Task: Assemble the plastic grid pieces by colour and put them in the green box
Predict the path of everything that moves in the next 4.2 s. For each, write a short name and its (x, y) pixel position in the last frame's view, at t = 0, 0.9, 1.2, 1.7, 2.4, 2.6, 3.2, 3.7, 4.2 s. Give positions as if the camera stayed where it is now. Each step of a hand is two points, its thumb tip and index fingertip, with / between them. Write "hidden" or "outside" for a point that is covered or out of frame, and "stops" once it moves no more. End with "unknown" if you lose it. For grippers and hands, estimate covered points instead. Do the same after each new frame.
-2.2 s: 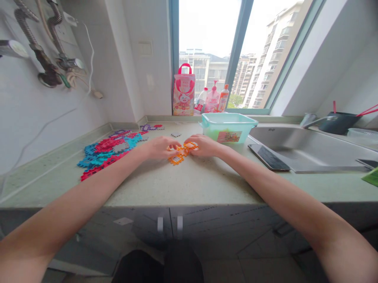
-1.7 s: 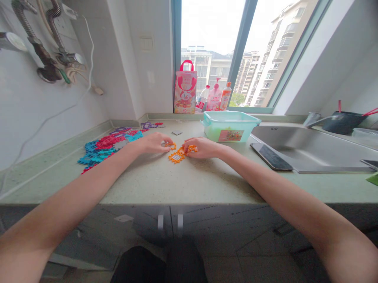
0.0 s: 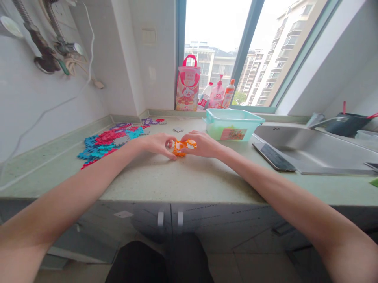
orange grid piece: hidden (192, 140) (181, 144) hidden hidden hidden hidden hidden hidden
orange grid piece: hidden (197, 148) (197, 148) (199, 148) (187, 140) (183, 144) hidden hidden hidden
orange grid piece: hidden hidden hidden hidden hidden hidden hidden (188, 137) (185, 144)
right hand: (183, 150)/(182, 145) (190, 142)/(191, 138) (184, 149)/(180, 145) (195, 144)/(198, 140) (188, 144)/(183, 138) (184, 148)/(179, 142) (204, 144)/(210, 141) (187, 140)/(184, 137) (184, 146)/(182, 140)

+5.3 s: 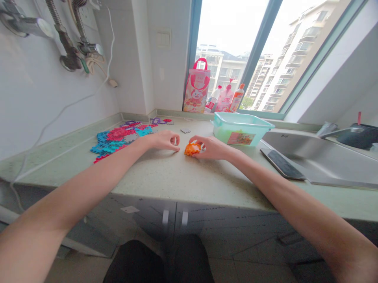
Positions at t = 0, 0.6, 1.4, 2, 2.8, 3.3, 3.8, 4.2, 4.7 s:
orange grid piece stack: (193, 149) (236, 110) (245, 118) (238, 122) hidden hidden hidden hidden hidden
left hand: (178, 150)/(176, 147) (178, 150)/(176, 146) (178, 150)/(176, 146) (177, 150)/(176, 146) (177, 148)/(176, 146) (142, 141)/(131, 136) (141, 142)/(139, 131) (141, 144)/(139, 133) (144, 141)/(141, 133)
right hand: (194, 155)/(189, 143) (232, 115)/(235, 107) (240, 121)/(245, 120) (239, 121)/(243, 123) (207, 137)/(201, 138) (207, 140)/(202, 140) (206, 142)/(201, 144) stops

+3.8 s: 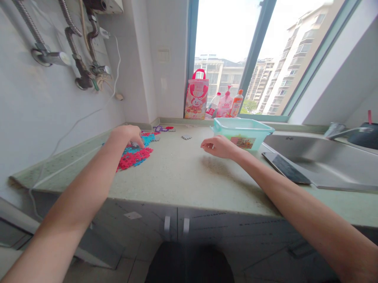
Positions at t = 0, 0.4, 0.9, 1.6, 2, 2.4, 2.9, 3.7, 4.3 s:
red grid piece: hidden hidden hidden (177, 133) (197, 146) (198, 145) (198, 146) (185, 147) (176, 148)
bunch of grey grid pieces: hidden hidden hidden (171, 138) (191, 150) (191, 152) (193, 153) (197, 158) (197, 156)
left hand: (144, 150)/(143, 139) (145, 151)/(142, 141) (147, 149)/(145, 141) (173, 146)/(176, 137) (190, 159)/(195, 148) (188, 159)/(194, 148) (189, 160)/(195, 149) (192, 162)/(197, 155) (180, 154)/(182, 152)
right hand: (206, 148)/(202, 149) (206, 149)/(202, 150) (206, 149)/(202, 151) (206, 149)/(203, 151) (201, 148)/(198, 149) (203, 145)/(203, 149) (200, 147)/(203, 151) (192, 149)/(193, 153) (196, 160)/(194, 153)

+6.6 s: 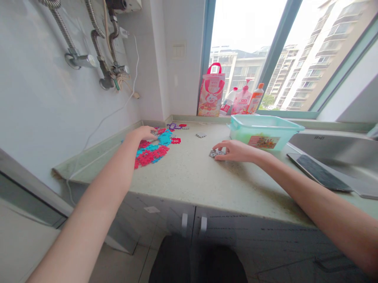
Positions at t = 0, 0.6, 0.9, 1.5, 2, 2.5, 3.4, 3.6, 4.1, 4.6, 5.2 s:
bunch of grey grid pieces: (155, 134) (157, 129) (158, 129) (203, 146) (205, 154) stops
left hand: (159, 140)/(156, 131) (157, 133)/(153, 131) (156, 130)/(152, 129) (197, 144)/(196, 143) (198, 153)/(212, 149) (156, 131)/(161, 126) (168, 139)/(169, 135) (162, 135)/(166, 129) (167, 139)/(164, 135) (164, 139)/(158, 137) (165, 136)/(157, 133)
right hand: (215, 158)/(213, 151) (215, 158)/(213, 151) (215, 158)/(213, 151) (215, 158)/(210, 144) (215, 157)/(211, 149) stops

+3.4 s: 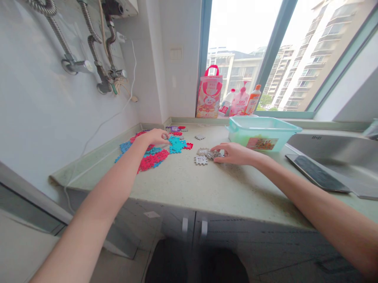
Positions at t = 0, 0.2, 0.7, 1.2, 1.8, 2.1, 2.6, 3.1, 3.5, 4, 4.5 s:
bunch of grey grid pieces: (165, 137) (164, 135) (163, 140) (164, 138) (166, 136) (166, 135) (168, 136) (180, 129) (203, 152) (191, 155) (191, 155)
left hand: (167, 142)/(168, 138) (162, 138)/(165, 132) (166, 142)/(163, 138) (163, 142)/(157, 140) (164, 138)/(156, 136) (169, 140)/(164, 134) (172, 139)/(167, 136) (184, 136)/(180, 128) (204, 158)/(205, 149) (172, 143)/(180, 137) (177, 144)/(179, 139)

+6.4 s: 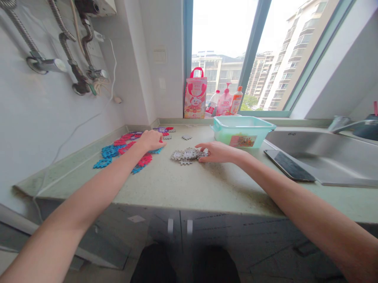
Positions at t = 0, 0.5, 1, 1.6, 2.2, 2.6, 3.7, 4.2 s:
grey grid piece: (167, 138) (173, 141) (179, 145) (179, 145) (180, 146) hidden hidden hidden
left hand: (166, 143)/(161, 141) (170, 143)/(171, 144) (166, 140)/(170, 139) (163, 142)/(163, 141) (160, 137)/(161, 138) (173, 142)/(180, 143) (182, 150)/(184, 147) (181, 150)/(184, 146)
right hand: (200, 161)/(194, 149) (199, 161)/(194, 148) (194, 148)/(193, 141) (164, 135)/(171, 130) (183, 141)/(184, 143) (195, 143)/(189, 146) (201, 151)/(198, 144) (190, 148)/(189, 141)

